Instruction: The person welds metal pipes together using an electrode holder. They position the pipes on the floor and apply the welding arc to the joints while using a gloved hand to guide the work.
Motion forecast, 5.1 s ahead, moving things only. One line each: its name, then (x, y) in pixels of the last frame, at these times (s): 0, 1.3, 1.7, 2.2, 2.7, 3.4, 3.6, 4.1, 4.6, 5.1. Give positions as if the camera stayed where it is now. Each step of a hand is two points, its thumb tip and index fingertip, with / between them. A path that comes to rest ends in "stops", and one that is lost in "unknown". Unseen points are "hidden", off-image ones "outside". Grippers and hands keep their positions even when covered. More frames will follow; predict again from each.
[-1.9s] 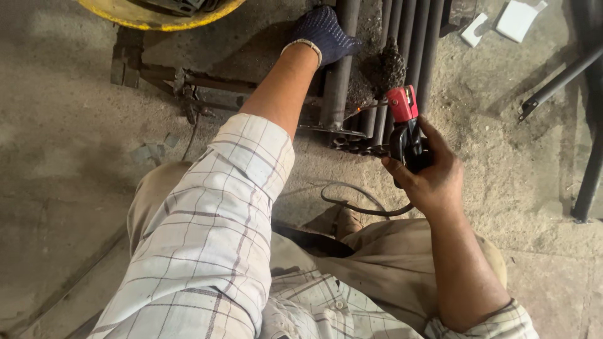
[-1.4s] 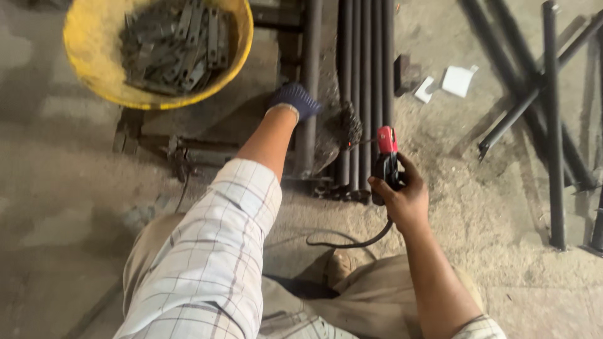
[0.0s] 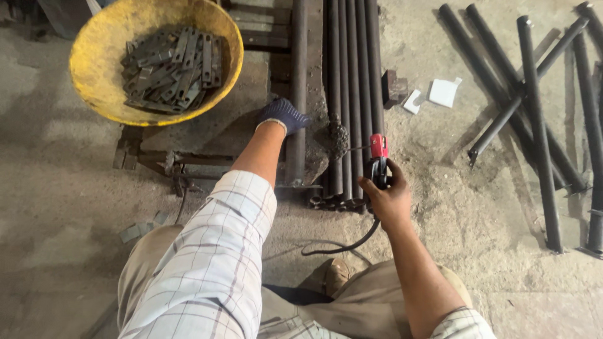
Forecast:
red and black electrode holder: (378, 167) (333, 189) (350, 179) (331, 187) (335, 188) (336, 185) (331, 188) (330, 189) (330, 189) (353, 195)
dark steel pipe with end plate: (299, 83) (297, 124) stops
right hand: (361, 180)/(386, 161) (329, 217)/(336, 179) (340, 203)/(353, 175) (328, 217)/(340, 177) (329, 218)/(345, 178) (330, 217)/(344, 175) (327, 219)/(339, 178) (329, 219)/(339, 186) (326, 221)/(336, 179) (352, 193)/(348, 194)

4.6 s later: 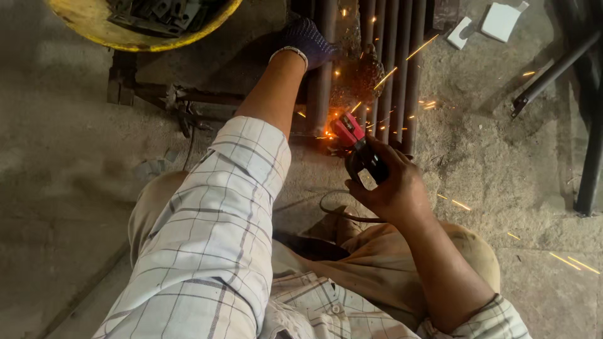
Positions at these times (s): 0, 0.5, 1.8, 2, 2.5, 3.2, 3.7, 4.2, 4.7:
red and black electrode holder: (360, 147) (381, 154) (425, 133) (423, 133) (414, 132) (439, 142) (459, 150) (487, 183) (515, 219)
dark steel pipe with end plate: (321, 58) (325, 54) (324, 44) (324, 43) (327, 42) (315, 37) (308, 33) outside outside
left hand: (340, 53)/(315, 29) (340, 54)/(313, 34) (340, 58)/(312, 38) (342, 59)/(313, 38) (345, 56)/(316, 35) (338, 57)/(317, 39) (312, 71)/(310, 71) (347, 9)/(347, 15) outside
right hand: (350, 184)/(369, 135) (382, 152)/(375, 151) (411, 140)/(428, 122) (407, 139)/(427, 122) (393, 141)/(413, 124) (401, 149)/(409, 142) (437, 150)/(450, 147) (481, 174)/(484, 180) (522, 206)/(516, 213)

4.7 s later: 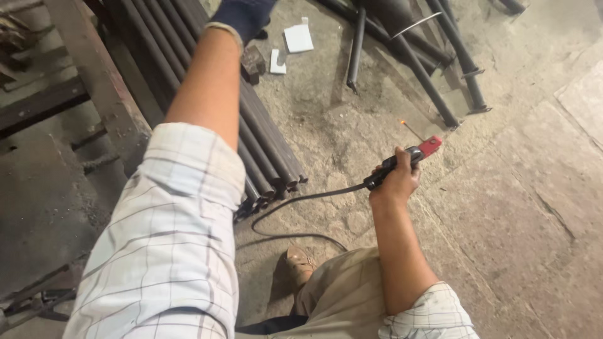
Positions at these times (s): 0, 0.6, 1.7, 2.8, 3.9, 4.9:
red and black electrode holder: (405, 160) (394, 150) (372, 148) (327, 139) (322, 132) (353, 127)
dark steel pipe with end plate: (386, 9) (380, 32) stops
dark steel pipe: hidden (213, 102) (189, 60) (204, 120) (215, 160) (219, 176)
left hand: (283, 4)/(279, 8) (252, 172)/(233, 173) (258, 135)/(254, 117) (294, 205)/(258, 188) (228, 195)/(222, 178) (213, 202)/(217, 193)
right hand: (400, 149)/(404, 155) (392, 141)/(391, 147) (363, 139)/(367, 141) (312, 147)/(318, 138) (309, 142)/(315, 129) (349, 100)/(348, 106)

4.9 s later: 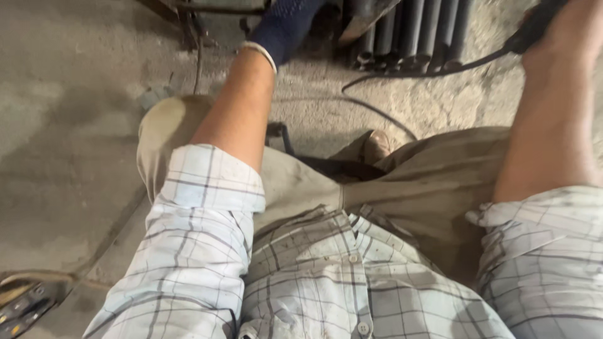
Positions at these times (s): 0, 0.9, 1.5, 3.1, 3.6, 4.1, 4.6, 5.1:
red and black electrode holder: (539, 23) outside outside outside outside outside outside (424, 17)
flat metal bracket plate: hidden hidden hidden hidden outside outside (350, 24) (357, 9)
left hand: outside (356, 11)/outside outside unknown
right hand: outside outside outside (492, 0)/outside outside outside (440, 9)/outside (396, 45)/(426, 5)

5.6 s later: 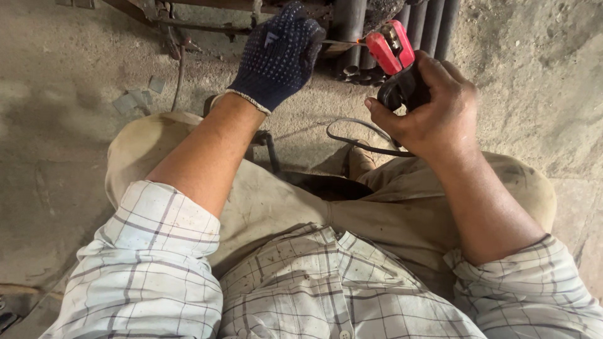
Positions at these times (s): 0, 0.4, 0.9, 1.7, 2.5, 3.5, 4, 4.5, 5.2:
red and black electrode holder: (400, 75) (396, 73) (396, 71) hidden (401, 80) (412, 63) (392, 74) stops
right hand: (376, 100)/(409, 63) (371, 101)/(400, 66) (374, 101)/(399, 62) (368, 95)/(391, 67) (373, 95)/(384, 87) (384, 85)/(412, 42) (367, 106)/(404, 56) (367, 105)/(401, 59) (367, 102)/(392, 64)

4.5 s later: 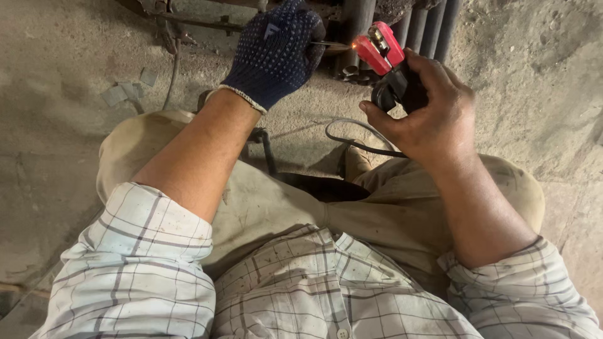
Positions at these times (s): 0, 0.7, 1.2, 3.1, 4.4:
red and black electrode holder: (392, 73) (396, 72) (400, 75) (375, 72) (383, 77)
dark steel pipe: (357, 19) hidden hidden outside outside
flat metal bracket plate: (337, 44) hidden hidden (317, 65) (306, 58)
left hand: (316, 39)/(312, 34) (314, 38)/(312, 31) (316, 43)/(313, 31) outside outside
right hand: (367, 104)/(404, 58) (368, 100)/(395, 63) (373, 95)/(397, 55) (375, 120)/(386, 70) (384, 125)/(399, 68)

